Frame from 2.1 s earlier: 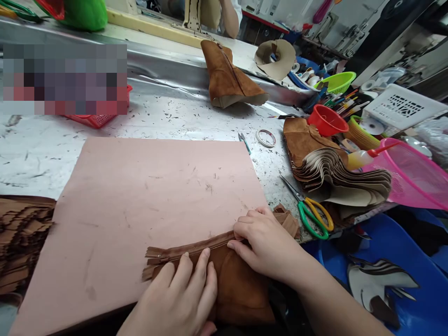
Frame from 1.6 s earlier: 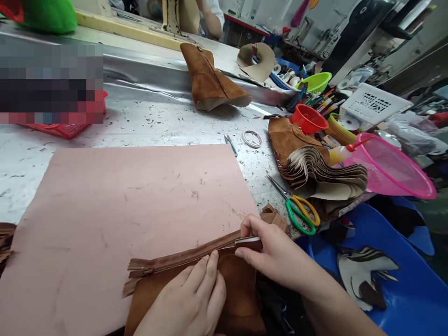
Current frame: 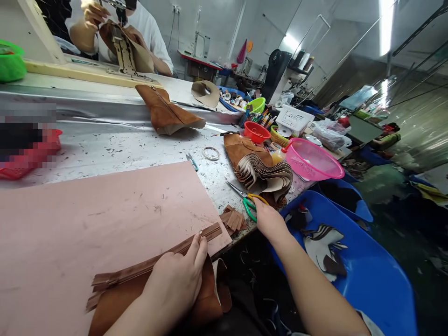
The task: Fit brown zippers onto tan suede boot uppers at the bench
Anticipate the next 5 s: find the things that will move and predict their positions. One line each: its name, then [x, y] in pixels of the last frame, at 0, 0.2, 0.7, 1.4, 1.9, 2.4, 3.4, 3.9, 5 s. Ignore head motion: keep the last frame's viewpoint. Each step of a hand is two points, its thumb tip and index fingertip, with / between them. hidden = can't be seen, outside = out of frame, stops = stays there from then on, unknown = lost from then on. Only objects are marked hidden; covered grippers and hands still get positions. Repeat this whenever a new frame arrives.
tan suede boot upper: [158, 299] [155, 301] [147, 305] [150, 298] [159, 286] [161, 281] [183, 308] [184, 314] [189, 329]
brown zipper: [160, 260] [159, 262] [160, 262] [148, 265] [150, 263] [152, 262] [131, 280] [127, 284] [161, 289]
green and yellow scissors: [249, 200] [258, 205] [228, 284] [256, 266] [267, 250] [254, 248] [245, 215] stops
left hand: [190, 264]/[204, 244] [189, 267]/[205, 245] [187, 268]/[204, 248] [186, 264]/[202, 244] [192, 264]/[198, 250] [193, 262]/[200, 250] [196, 250]/[200, 255] [193, 255]/[199, 261] outside
right hand: [260, 213]/[251, 199] [267, 216]/[261, 195] [216, 290]/[212, 274] [251, 250]/[231, 254] [268, 228]/[243, 245] [251, 258]/[248, 234] [206, 243]/[203, 246] [206, 249]/[199, 257] [250, 300]/[224, 291]

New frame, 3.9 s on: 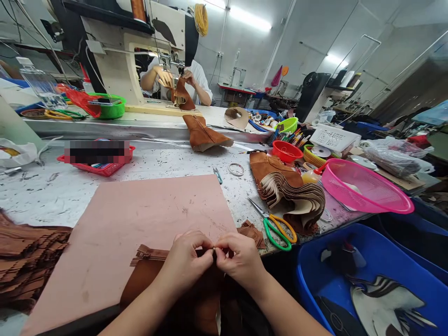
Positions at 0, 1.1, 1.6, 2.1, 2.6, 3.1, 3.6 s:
tan suede boot upper: [196, 294] [198, 294] [139, 123] [181, 235] [185, 228] [175, 225] [185, 232]
brown zipper: [161, 255] [183, 259] [185, 253] [186, 249] [188, 238] [179, 237] [154, 268]
left hand: [209, 250]/[213, 257] [142, 286]/[149, 287] unknown
right hand: [220, 248]/[214, 253] [243, 279]/[228, 277] [203, 110]/[201, 119] [206, 242]/[202, 244] [150, 307]/[152, 313] [141, 261]/[149, 262] [149, 248]/[156, 253]

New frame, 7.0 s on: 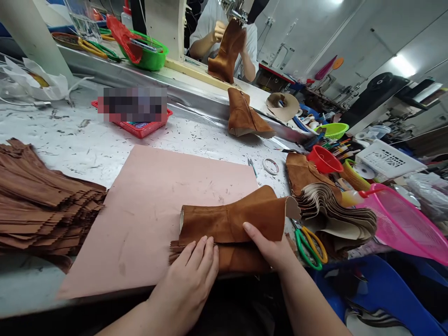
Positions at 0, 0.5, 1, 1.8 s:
tan suede boot upper: [231, 229] [228, 223] [226, 225] [222, 222]
brown zipper: [225, 245] [228, 239] [207, 243] [210, 231]
left hand: [209, 275]/[219, 249] [224, 282]/[227, 249] [238, 265]/[241, 245] [246, 285]/[249, 248]
right hand: [243, 225]/[244, 211] [242, 224]/[240, 214] [247, 228]/[245, 217] [260, 227]/[255, 211]

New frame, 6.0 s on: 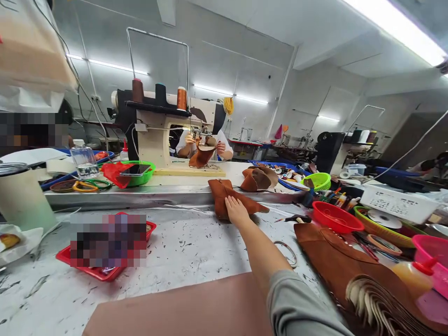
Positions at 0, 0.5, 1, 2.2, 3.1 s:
tan suede boot upper: [231, 201] [238, 206] [241, 215] stops
right hand: [223, 206]/[223, 200] [220, 224]/[220, 207] unknown

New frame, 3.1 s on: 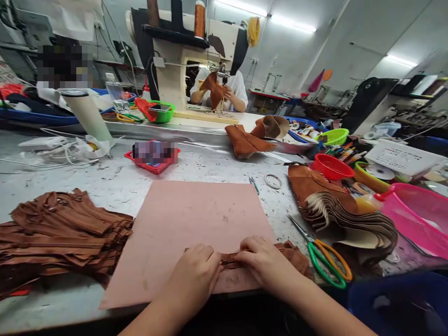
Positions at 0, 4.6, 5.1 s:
left hand: [216, 263]/[218, 271] outside outside

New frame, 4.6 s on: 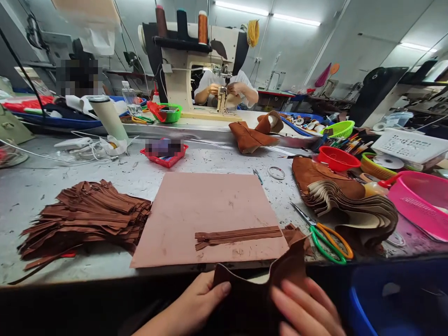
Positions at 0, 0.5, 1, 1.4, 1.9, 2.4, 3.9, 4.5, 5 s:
tan suede boot upper: [259, 294] [228, 286] [224, 259] [219, 255] [219, 254] [220, 254] [247, 262] [254, 257] [259, 256]
left hand: [232, 285]/[244, 288] [199, 294]/[221, 288] [198, 262]/[206, 261] [196, 254]/[205, 254] [196, 252]/[205, 254] [196, 252]/[205, 254] [248, 279]/[243, 248] [248, 283]/[246, 249] [261, 283]/[253, 247]

